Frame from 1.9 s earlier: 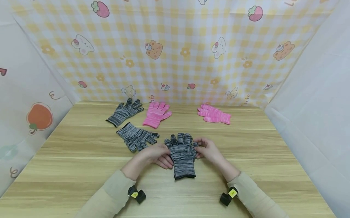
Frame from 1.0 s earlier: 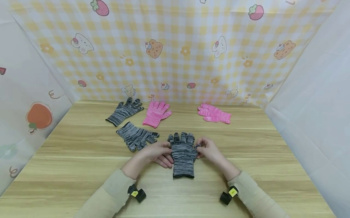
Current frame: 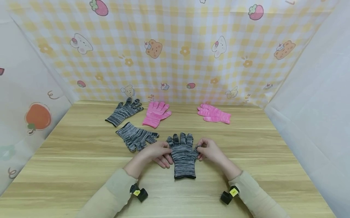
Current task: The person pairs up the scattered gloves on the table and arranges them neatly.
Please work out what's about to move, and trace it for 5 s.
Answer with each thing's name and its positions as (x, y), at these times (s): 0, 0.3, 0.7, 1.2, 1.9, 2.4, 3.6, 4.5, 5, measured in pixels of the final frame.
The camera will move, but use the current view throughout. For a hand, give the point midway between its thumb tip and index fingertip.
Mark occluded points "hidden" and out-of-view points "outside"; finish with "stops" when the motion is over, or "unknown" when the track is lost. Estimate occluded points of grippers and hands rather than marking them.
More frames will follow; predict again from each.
left hand: (169, 153) (170, 153) (170, 153) (167, 143) (167, 140) (166, 141) (174, 135) stops
right hand: (196, 149) (196, 150) (196, 150) (196, 146) (179, 164) (178, 171) unknown

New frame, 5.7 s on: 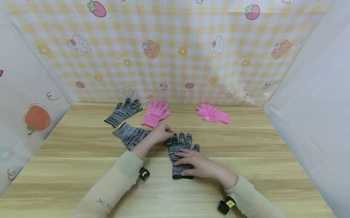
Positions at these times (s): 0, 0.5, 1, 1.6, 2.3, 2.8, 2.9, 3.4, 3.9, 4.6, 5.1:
gray and black knit glove: (132, 136) (132, 136) (132, 136) (132, 136) (132, 136) (132, 136) (132, 136) (133, 137) (133, 137) (134, 140) (133, 143)
left hand: (172, 135) (168, 131) (159, 127) (146, 124) (130, 121) (122, 121) (121, 121) (121, 124) (120, 124) (120, 126) (121, 128)

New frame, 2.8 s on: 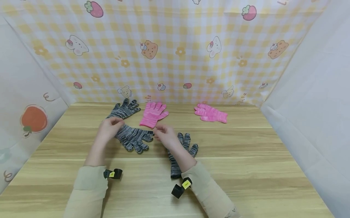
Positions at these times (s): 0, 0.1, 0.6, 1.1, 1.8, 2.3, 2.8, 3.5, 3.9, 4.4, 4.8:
gray and black knit glove: (131, 137) (131, 137) (131, 137) (132, 138) (132, 140) (131, 143) (132, 144) (132, 142) (132, 141) (132, 139) (133, 137)
left hand: (120, 121) (120, 122) (119, 124) (118, 125) (118, 126) (119, 128) (121, 132) (119, 132) (117, 133) (116, 130) (116, 129)
right hand: (152, 128) (151, 129) (148, 136) (148, 139) (144, 142) (141, 143) (142, 143) (145, 139) (148, 136) (150, 136) (151, 135)

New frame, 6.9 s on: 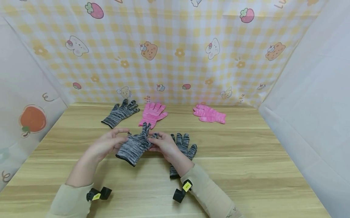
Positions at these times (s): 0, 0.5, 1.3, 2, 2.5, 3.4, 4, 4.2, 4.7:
gray and black knit glove: (137, 145) (137, 149) (140, 154) stops
left hand: (126, 135) (128, 141) (130, 155) (131, 160) (129, 156) (129, 155) (130, 158) stops
right hand: (146, 137) (146, 138) (148, 143) (149, 145) (152, 142) (142, 159) (144, 163) (145, 163) (146, 166)

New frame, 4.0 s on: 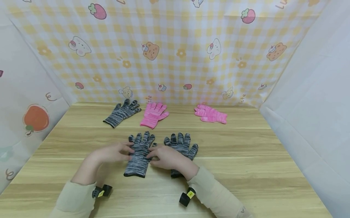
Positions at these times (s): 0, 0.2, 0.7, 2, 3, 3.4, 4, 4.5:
left hand: (131, 157) (132, 158) (132, 160) (131, 153) (115, 129) (108, 122) (102, 115) (101, 110)
right hand: (146, 162) (147, 162) (147, 165) (148, 161) (142, 137) (137, 131) (131, 124) (126, 119)

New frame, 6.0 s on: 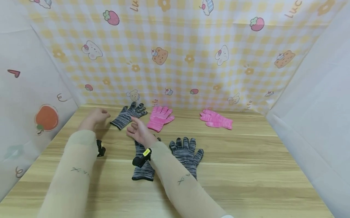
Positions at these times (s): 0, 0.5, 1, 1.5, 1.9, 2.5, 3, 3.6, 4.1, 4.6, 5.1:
left hand: (104, 113) (107, 114) (109, 116) (111, 120) (112, 122) (113, 119) (114, 115) (112, 111) (112, 112) (117, 117) (124, 126)

